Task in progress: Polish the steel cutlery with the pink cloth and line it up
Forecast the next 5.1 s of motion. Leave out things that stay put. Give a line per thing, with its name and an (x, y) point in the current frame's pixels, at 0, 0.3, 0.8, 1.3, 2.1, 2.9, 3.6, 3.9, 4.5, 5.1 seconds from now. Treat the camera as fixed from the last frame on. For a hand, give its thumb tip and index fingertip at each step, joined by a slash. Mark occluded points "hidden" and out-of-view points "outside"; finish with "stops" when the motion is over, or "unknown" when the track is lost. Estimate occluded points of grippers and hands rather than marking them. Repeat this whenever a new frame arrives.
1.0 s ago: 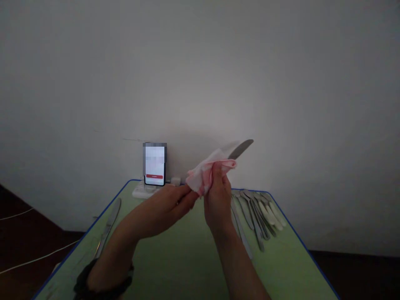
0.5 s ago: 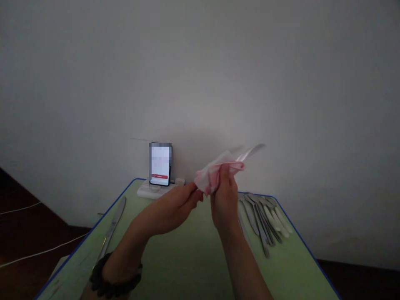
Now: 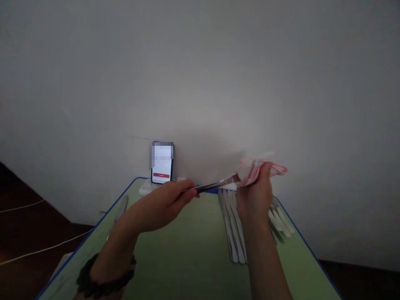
steel table knife: (229, 180) (229, 171) (228, 172) (232, 181) (232, 181) (232, 181) (232, 174) (232, 172) (227, 173) (226, 173)
pink and white cloth: (258, 170) (218, 172) (219, 174) (247, 172) (247, 169) (248, 170) (224, 174) (223, 173) (219, 175) (217, 175)
left hand: (197, 192)/(195, 201) (203, 191)/(201, 201) (211, 192)/(206, 206) (209, 192)/(200, 205) (200, 205)/(209, 190) (196, 202)/(205, 186) (206, 204)/(206, 197) (208, 207)/(201, 206) (204, 210)/(202, 210) (204, 211)/(201, 211)
right hand: (266, 158)/(248, 161) (227, 162)/(212, 174) (231, 161)/(214, 171) (254, 158)/(233, 165) (254, 156)/(240, 161) (256, 159)/(246, 159) (231, 162)/(220, 169) (227, 161)/(218, 171) (223, 163)/(215, 176) (222, 164)/(212, 174)

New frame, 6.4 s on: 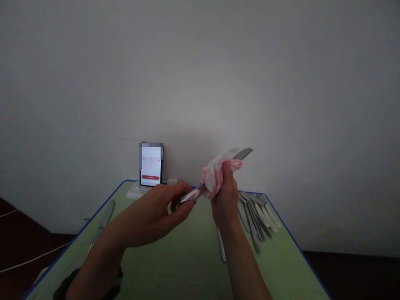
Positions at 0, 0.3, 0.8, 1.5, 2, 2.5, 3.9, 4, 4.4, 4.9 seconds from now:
steel table knife: (216, 176) (213, 180) (208, 176) (205, 173) (216, 182) (214, 183) (217, 184) (217, 184) (211, 177) (213, 178)
pink and white cloth: (218, 172) (227, 171) (204, 174) (202, 172) (237, 169) (229, 170) (242, 167) (242, 167) (221, 170) (232, 169)
left hand: (194, 202)/(191, 208) (185, 196)/(174, 216) (192, 188)/(183, 204) (192, 190)/(182, 205) (193, 202)/(181, 212) (196, 212)/(178, 217) (188, 207)/(174, 228) (183, 205)/(176, 220) (180, 193)/(179, 198) (190, 195)/(183, 200)
right hand: (226, 159)/(209, 167) (238, 158)/(218, 163) (210, 162)/(195, 167) (211, 160)/(195, 168) (249, 154)/(229, 160) (237, 155)/(222, 162) (249, 154)/(238, 161) (250, 156)/(241, 161) (223, 161)/(215, 169) (232, 157)/(222, 163)

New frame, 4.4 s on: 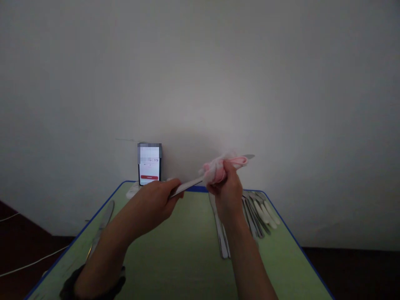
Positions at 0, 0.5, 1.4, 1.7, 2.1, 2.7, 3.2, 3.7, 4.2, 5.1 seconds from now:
steel table knife: (211, 176) (212, 177) (212, 176) (215, 178) (215, 179) (214, 175) (215, 174) (216, 174) (220, 177) (214, 177)
pink and white cloth: (220, 168) (231, 167) (229, 166) (247, 165) (234, 167) (211, 172) (212, 173) (209, 174) (232, 169) (213, 171)
left hand: (180, 192)/(179, 198) (190, 194)/(183, 200) (192, 190)/(182, 196) (187, 191)/(191, 178) (186, 204)/(199, 184) (198, 188)/(196, 186) (196, 187)/(202, 183) (196, 185)/(199, 182) (197, 188)/(198, 185) (191, 189)/(192, 192)
right hand: (222, 159)/(214, 168) (230, 155)/(221, 162) (231, 155)/(218, 166) (258, 152)/(244, 163) (240, 154)/(227, 165) (214, 162)/(207, 170) (216, 161)/(209, 171) (213, 162)/(204, 170) (235, 158)/(229, 171) (217, 159)/(208, 167)

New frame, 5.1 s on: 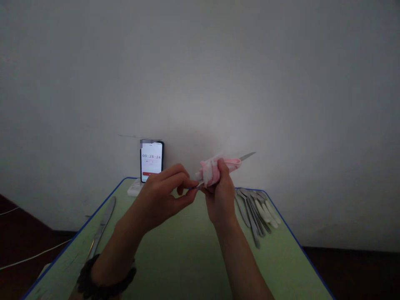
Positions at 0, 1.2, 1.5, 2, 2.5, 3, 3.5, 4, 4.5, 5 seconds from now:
steel table knife: (216, 175) (209, 175) (218, 177) (228, 173) (215, 169) (219, 176) (215, 173) (215, 176) (207, 173) (212, 180)
pink and white cloth: (215, 169) (205, 172) (226, 168) (235, 164) (204, 171) (240, 163) (222, 166) (233, 163) (200, 170) (244, 164)
left hand: (193, 186)/(194, 189) (194, 187)/(190, 193) (197, 188)/(193, 192) (191, 189)/(190, 188) (193, 193)/(196, 197) (186, 190)/(188, 193) (193, 185)/(191, 192) (187, 188)/(190, 201) (191, 185)/(188, 207) (185, 193)/(181, 215)
right hand: (220, 157)/(210, 165) (208, 162)/(200, 171) (230, 157)/(222, 165) (239, 154)/(231, 162) (202, 161)/(205, 175) (243, 152)/(239, 164) (223, 157)/(218, 169) (237, 152)/(229, 165) (209, 160)/(195, 178) (252, 151)/(237, 160)

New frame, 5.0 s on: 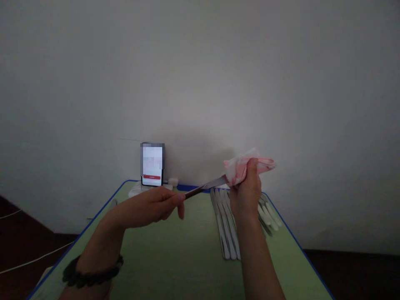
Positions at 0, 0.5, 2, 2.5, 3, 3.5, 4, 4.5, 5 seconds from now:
steel table knife: (212, 183) (212, 179) (217, 182) (215, 182) (218, 181) (218, 172) (218, 174) (212, 173) (212, 184)
pink and white cloth: (244, 167) (216, 170) (234, 169) (229, 170) (225, 171) (209, 173) (214, 171) (209, 173) (242, 167)
left hand: (187, 196)/(182, 218) (193, 196)/(191, 213) (196, 195)/(189, 203) (196, 199)/(184, 206) (193, 203)/(186, 208) (183, 196)/(182, 202) (184, 195)/(179, 210) (185, 197)/(180, 209) (175, 204)/(171, 218)
right hand: (252, 155)/(237, 163) (215, 162)/(211, 177) (234, 159)/(229, 168) (229, 160)/(228, 173) (225, 160)/(221, 170) (211, 163)/(213, 179) (215, 161)/(219, 178) (211, 162)/(212, 178) (245, 154)/(236, 163)

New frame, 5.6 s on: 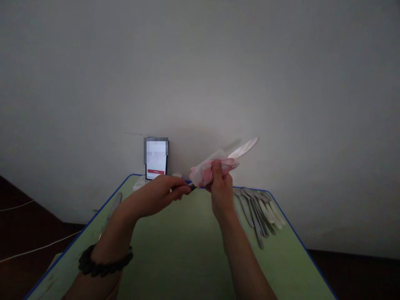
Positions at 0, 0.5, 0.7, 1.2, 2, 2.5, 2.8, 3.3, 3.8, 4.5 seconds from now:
steel table knife: (216, 168) (211, 167) (193, 187) (185, 176) (190, 184) (191, 185) (186, 183) (179, 182) (185, 181) (180, 173)
pink and white cloth: (211, 169) (204, 183) (194, 205) (203, 203) (196, 201) (197, 202) (204, 207) (203, 210) (210, 205) (220, 196)
left hand: (188, 187)/(182, 198) (187, 168)/(186, 168) (189, 161)/(192, 158) (174, 152)/(175, 144) (187, 164)/(182, 148) (187, 170)/(179, 167) (176, 161)/(168, 159) (165, 162)/(158, 159) (166, 158)/(159, 158) (158, 155)/(153, 154)
right hand: (215, 160)/(204, 174) (199, 176)/(204, 188) (186, 199)/(199, 206) (197, 207)/(203, 206) (188, 201)/(192, 203) (188, 204)/(191, 207) (195, 209)/(190, 207) (196, 214)/(199, 219) (204, 208)/(198, 209) (215, 197)/(215, 201)

